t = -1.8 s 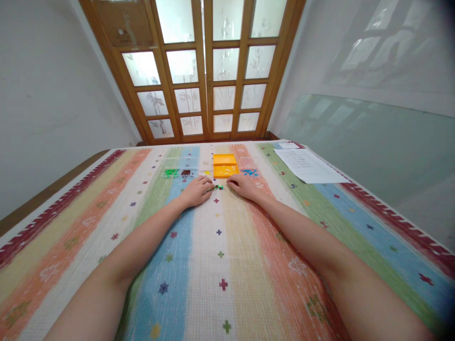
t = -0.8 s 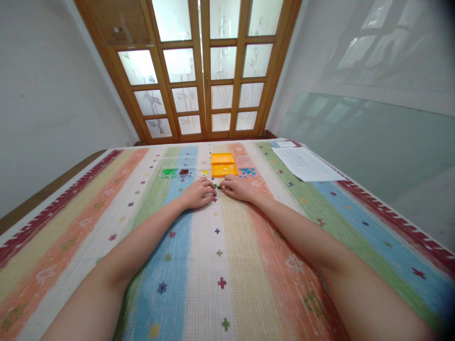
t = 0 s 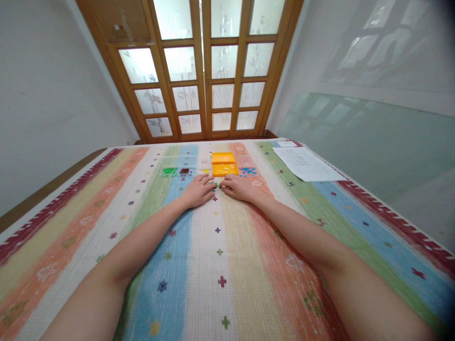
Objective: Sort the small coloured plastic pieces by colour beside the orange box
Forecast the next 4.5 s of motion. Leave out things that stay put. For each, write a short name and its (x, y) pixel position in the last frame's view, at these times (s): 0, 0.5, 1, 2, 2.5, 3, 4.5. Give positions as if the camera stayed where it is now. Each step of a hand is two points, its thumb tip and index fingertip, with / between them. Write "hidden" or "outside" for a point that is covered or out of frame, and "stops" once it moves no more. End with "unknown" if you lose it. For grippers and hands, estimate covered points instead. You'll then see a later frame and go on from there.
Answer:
left hand: (214, 194)/(218, 188) (211, 190)/(215, 187) (211, 191)/(215, 188) (215, 194)/(219, 193) (212, 191)/(217, 190) (210, 189)/(214, 190) (193, 179)/(191, 183)
right hand: (223, 189)/(221, 189) (223, 190)/(222, 190) (225, 188)/(223, 189) (237, 174)/(235, 175) (227, 183)/(226, 184) (230, 174)/(228, 172) (217, 196)/(214, 197)

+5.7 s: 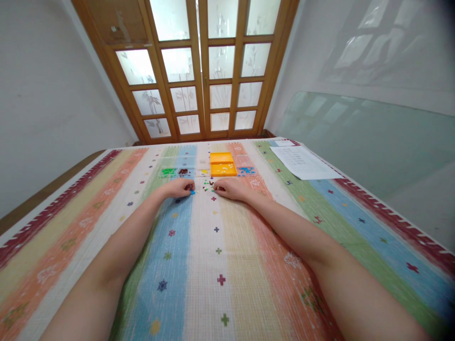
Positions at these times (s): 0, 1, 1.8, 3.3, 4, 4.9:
small blue plastic pieces: (192, 192) (208, 199) (215, 196) stops
left hand: (188, 194)/(193, 192) (203, 201)/(210, 200) (203, 184)/(204, 186) (184, 172)/(185, 172) (200, 185)/(202, 184) (204, 190)/(205, 191)
right hand: (217, 191)/(215, 193) (245, 165)/(243, 164) (215, 188)/(213, 189) (211, 196)/(212, 198) (214, 195)/(212, 195) (215, 188)/(212, 188)

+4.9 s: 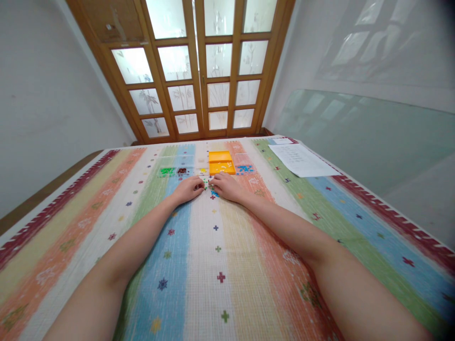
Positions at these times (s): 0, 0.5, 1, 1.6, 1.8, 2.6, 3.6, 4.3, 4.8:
small green plastic piece: hidden hidden hidden hidden hidden (206, 189) (208, 189) (173, 171) (168, 171)
small white plastic piece: hidden hidden (210, 184) (221, 174) (229, 168) hidden hidden hidden hidden
left hand: (202, 189)/(204, 190) (202, 189)/(203, 190) (202, 189)/(203, 190) (203, 188)/(204, 190) (202, 188)/(204, 190) (202, 187)/(205, 187) (209, 192)/(209, 193) (176, 171)/(176, 172) (171, 172)/(171, 171)
right hand: (213, 187)/(211, 187) (212, 188)/(211, 189) (212, 189)/(210, 190) (222, 176)/(220, 177) (231, 170)/(228, 170) (227, 173)/(224, 172) (225, 175)/(223, 175) stops

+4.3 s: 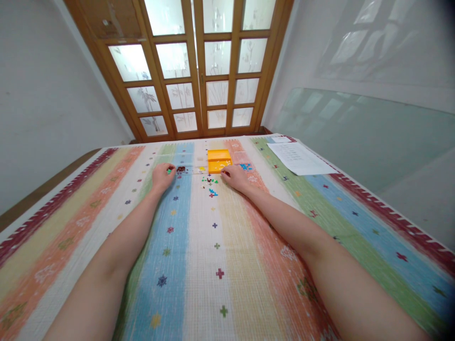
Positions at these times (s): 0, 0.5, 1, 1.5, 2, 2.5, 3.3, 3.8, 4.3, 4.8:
small dark red plastic piece: (204, 187) (204, 187) (204, 187) (203, 186) (197, 180) (196, 177) (192, 174) (189, 172) hidden hidden
left hand: (174, 169)/(175, 170) (170, 170)/(170, 169) (203, 187)/(205, 186) (204, 188)/(206, 190) (197, 181)/(199, 182) (194, 180)/(197, 180) (189, 176)/(194, 177) (189, 174)/(193, 173) (196, 180)/(200, 178) (197, 182)/(201, 181)

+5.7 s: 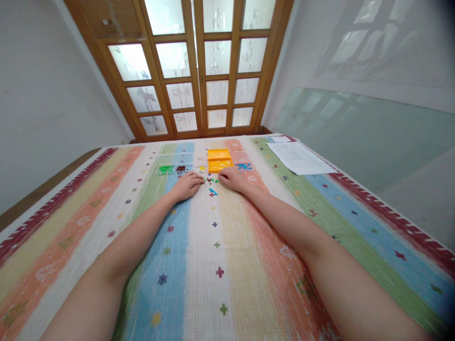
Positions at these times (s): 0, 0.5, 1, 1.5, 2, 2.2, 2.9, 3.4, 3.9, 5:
small green plastic piece: (203, 180) (199, 181) (197, 180) hidden hidden hidden (190, 176) (180, 169) (171, 164) hidden
left hand: (201, 185)/(207, 185) (199, 184)/(203, 185) (196, 183)/(199, 183) (196, 183)/(200, 179) (195, 182)/(197, 184) (195, 182)/(196, 183) (191, 177)/(191, 178) (182, 169)/(182, 171) (172, 167)/(173, 163) (193, 182)/(195, 182)

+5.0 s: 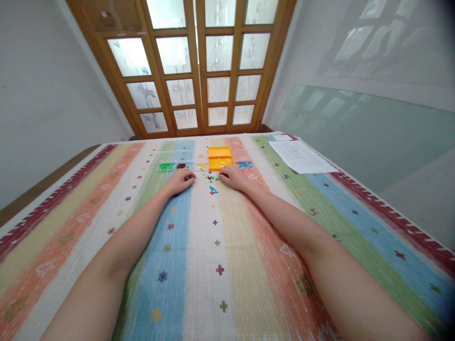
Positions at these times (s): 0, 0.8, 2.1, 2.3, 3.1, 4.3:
left hand: (194, 180)/(196, 180) (194, 179)/(196, 179) (190, 174)/(192, 175) (195, 178)/(198, 176) (204, 184)/(211, 179) (200, 183)/(202, 184)

